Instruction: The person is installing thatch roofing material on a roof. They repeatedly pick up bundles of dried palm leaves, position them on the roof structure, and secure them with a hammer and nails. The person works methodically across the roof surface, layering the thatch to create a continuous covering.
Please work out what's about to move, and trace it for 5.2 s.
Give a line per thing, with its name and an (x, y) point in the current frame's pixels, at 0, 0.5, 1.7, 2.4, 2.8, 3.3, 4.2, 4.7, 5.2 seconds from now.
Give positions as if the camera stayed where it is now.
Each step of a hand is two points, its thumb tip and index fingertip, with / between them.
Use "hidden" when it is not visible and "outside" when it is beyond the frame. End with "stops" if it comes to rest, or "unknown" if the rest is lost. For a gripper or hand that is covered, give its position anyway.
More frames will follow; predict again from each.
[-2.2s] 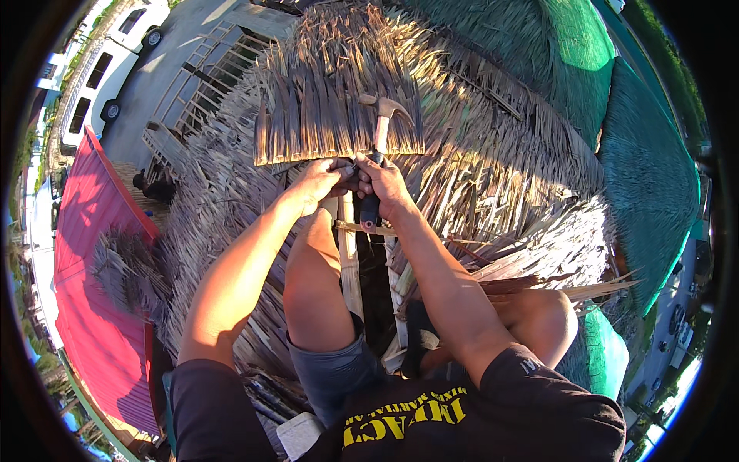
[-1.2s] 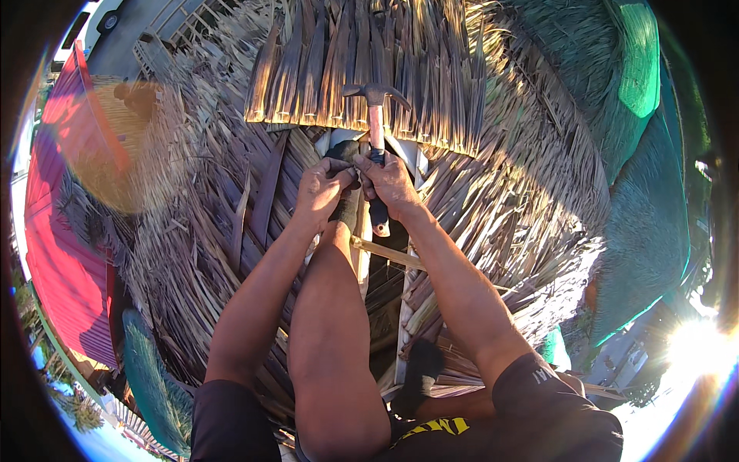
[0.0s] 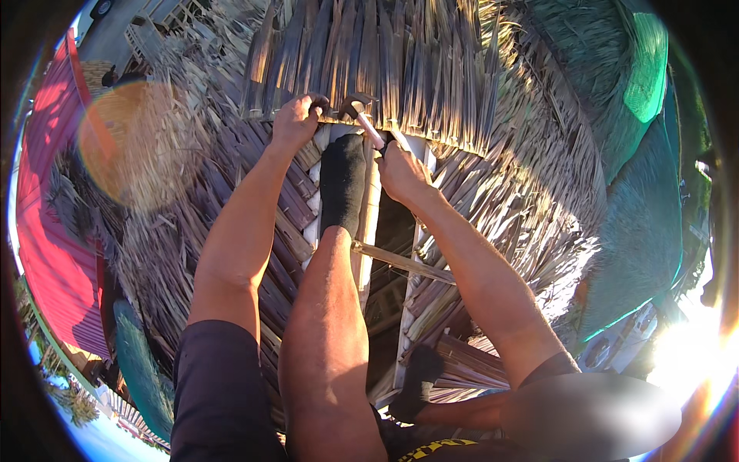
claw hammer with pink and black handle: (372, 132) (389, 128) (360, 124) (354, 113) (369, 112) (355, 109) outside outside (228, 449)
left hand: (318, 110)/(320, 100) (364, 156)/(362, 144) (323, 125)/(323, 120) (308, 123)/(317, 112) (308, 124)/(317, 108) (312, 133)/(321, 116) outside outside/(232, 461) (256, 432)/(248, 430)
right hand: (377, 161)/(391, 158) (365, 142)/(376, 153) (364, 153)/(379, 151) (352, 144)/(370, 136) (353, 140)/(371, 133) (348, 138)/(369, 143) outside outside (252, 457)/(255, 452)

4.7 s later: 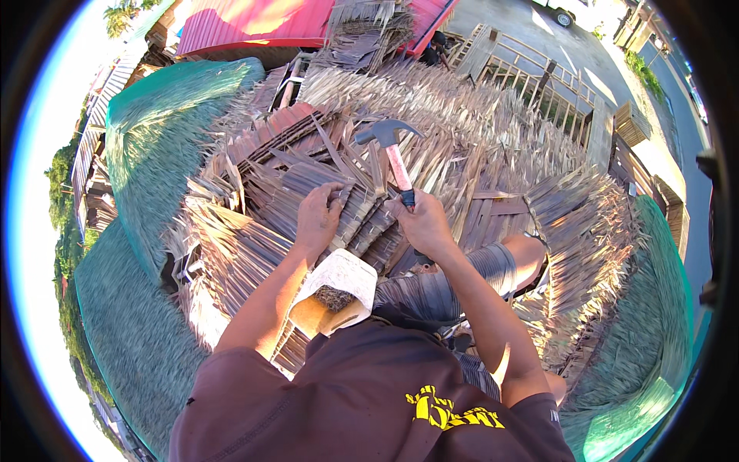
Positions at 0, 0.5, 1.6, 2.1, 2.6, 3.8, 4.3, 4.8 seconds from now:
claw hammer with pink and black handle: (401, 176) (398, 199) (400, 193) (412, 205) (476, 199) (540, 306) stops
dried palm thatch panel: (309, 196) (309, 196) (346, 176) (337, 179) (478, 117) (564, 257) (567, 263) (565, 263)
left hand: (342, 203)/(339, 198) (332, 226)/(332, 218) (348, 235)/(347, 224) (342, 233)/(343, 222) (456, 115)/(464, 109) (535, 260)/(534, 254) (537, 264)/(537, 260) (540, 285)/(542, 283)
right hand: (390, 204)/(399, 209) (390, 224)/(400, 228) (385, 189)/(381, 190) (396, 201)/(395, 207) (458, 194)/(450, 199) (532, 305)/(527, 313) (526, 305)/(522, 313) (532, 305)/(527, 314)

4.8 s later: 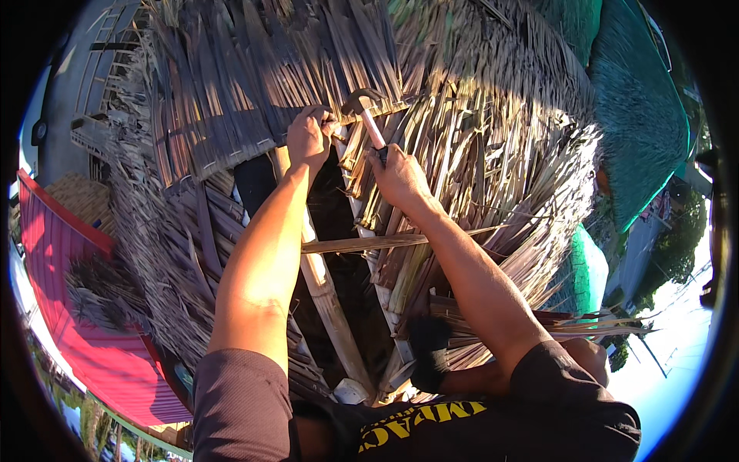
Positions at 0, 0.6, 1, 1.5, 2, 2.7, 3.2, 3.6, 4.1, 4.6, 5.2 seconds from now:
claw hammer with pink and black handle: (375, 135) (362, 141) (371, 112) (388, 167) (287, 199) (256, 165) (240, 166) (244, 178) (141, 247) outside outside
dried palm thatch panel: (277, 85) (275, 86) (275, 86) (213, 116) stops
left hand: (332, 123)/(328, 116) (334, 124)/(331, 119) (319, 124)/(320, 107) (335, 195)/(328, 179) (188, 202)/(185, 202) (237, 164)/(234, 160) (236, 163)/(234, 160) (229, 170)/(226, 160) (138, 297)/(128, 274) outside (369, 461)/(360, 454)
right hand: (371, 158)/(389, 161) (365, 161)/(382, 166) (367, 146)/(383, 145) (355, 176)/(361, 191) (288, 229)/(306, 217) (270, 191)/(280, 178) (257, 190)/(271, 180) (253, 188)/(266, 172) (167, 277)/(174, 248) outside outside

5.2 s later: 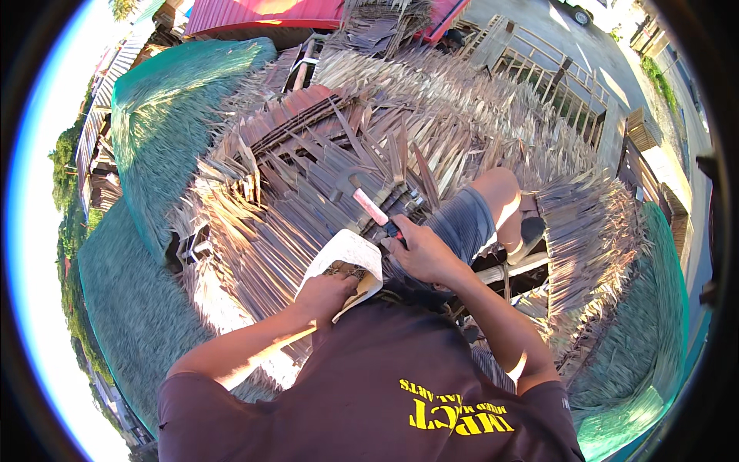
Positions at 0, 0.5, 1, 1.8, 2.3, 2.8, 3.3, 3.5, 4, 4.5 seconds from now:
claw hammer with pink and black handle: (375, 213) (374, 220) (420, 185) (451, 175) (448, 177) (443, 157) (596, 228) (605, 297) (584, 349) (569, 324)
dried palm thatch panel: (323, 206) (323, 206) (323, 206) (323, 206) (346, 186) (425, 58) hidden (703, 251) (631, 293) (607, 267)
left hand: (347, 296)/(354, 285) (355, 273)/(355, 272) (399, 197)/(409, 207) (374, 173)/(374, 168) (387, 188)/(387, 178) (373, 47)/(368, 40) (655, 79)/(661, 76) (642, 84)/(639, 71) (578, 163)/(576, 153) (563, 197)/(561, 192)
right hand: (387, 242)/(395, 233) (381, 252)/(386, 237) (397, 219)/(406, 201) (434, 200)/(439, 204) (432, 198)/(437, 202) (421, 175)/(426, 179) (581, 214)/(575, 214) (607, 281)/(602, 280) (586, 332)/(581, 333) (568, 310)/(563, 313)

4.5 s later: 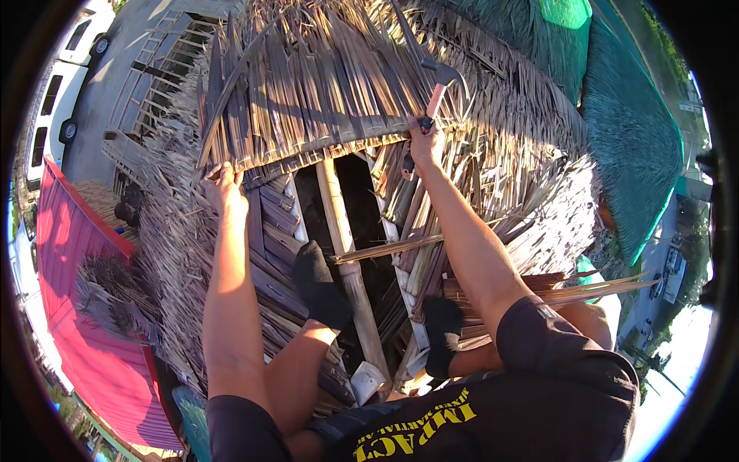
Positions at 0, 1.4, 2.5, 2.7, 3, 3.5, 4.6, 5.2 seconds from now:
claw hammer with pink and black handle: (431, 111) (398, 174) (395, 177) (396, 179) (400, 160) (430, 159) (320, 189) (308, 186)
dried palm thatch panel: (312, 92) (340, 122) (339, 121) (337, 125) (334, 125) (331, 126) (271, 147) (271, 147)
left hand: (227, 163)/(222, 167) (367, 163)/(364, 161) (369, 169)/(361, 163) (350, 170)/(348, 172) (347, 163)/(345, 164) (348, 162)/(349, 165) (283, 184)/(279, 177) (292, 186)/(288, 181)
right hand: (407, 117)/(412, 122) (397, 194)/(409, 192) (396, 196)/(408, 198) (398, 200)/(409, 200) (400, 186)/(413, 184) (397, 174)/(408, 173) (330, 208)/(344, 205) (319, 203)/(334, 197)

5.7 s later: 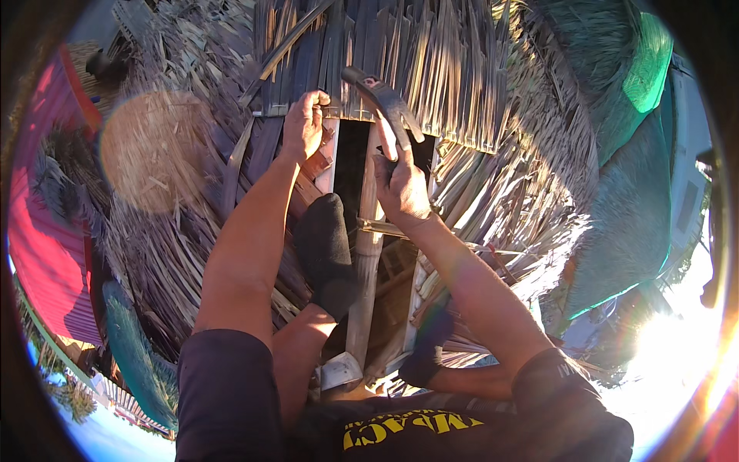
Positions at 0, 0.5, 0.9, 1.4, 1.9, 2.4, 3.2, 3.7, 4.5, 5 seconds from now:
claw hammer with pink and black handle: (387, 134) (377, 116) (348, 206) outside outside outside outside hidden (627, 270) (480, 203)
dried palm thatch panel: hidden hidden hidden (241, 445) (227, 417) (223, 413) outside hidden (640, 198) (413, 72)
left hand: (319, 107)/(323, 95) (313, 131)/(324, 101) (319, 307)/(385, 307) (180, 427)/(172, 424) (253, 386)/(242, 381) (224, 374)/(217, 367) unknown
right hand: (371, 153)/(389, 144) (366, 144)/(387, 151) (312, 274)/(349, 276) outside outside outside outside unknown

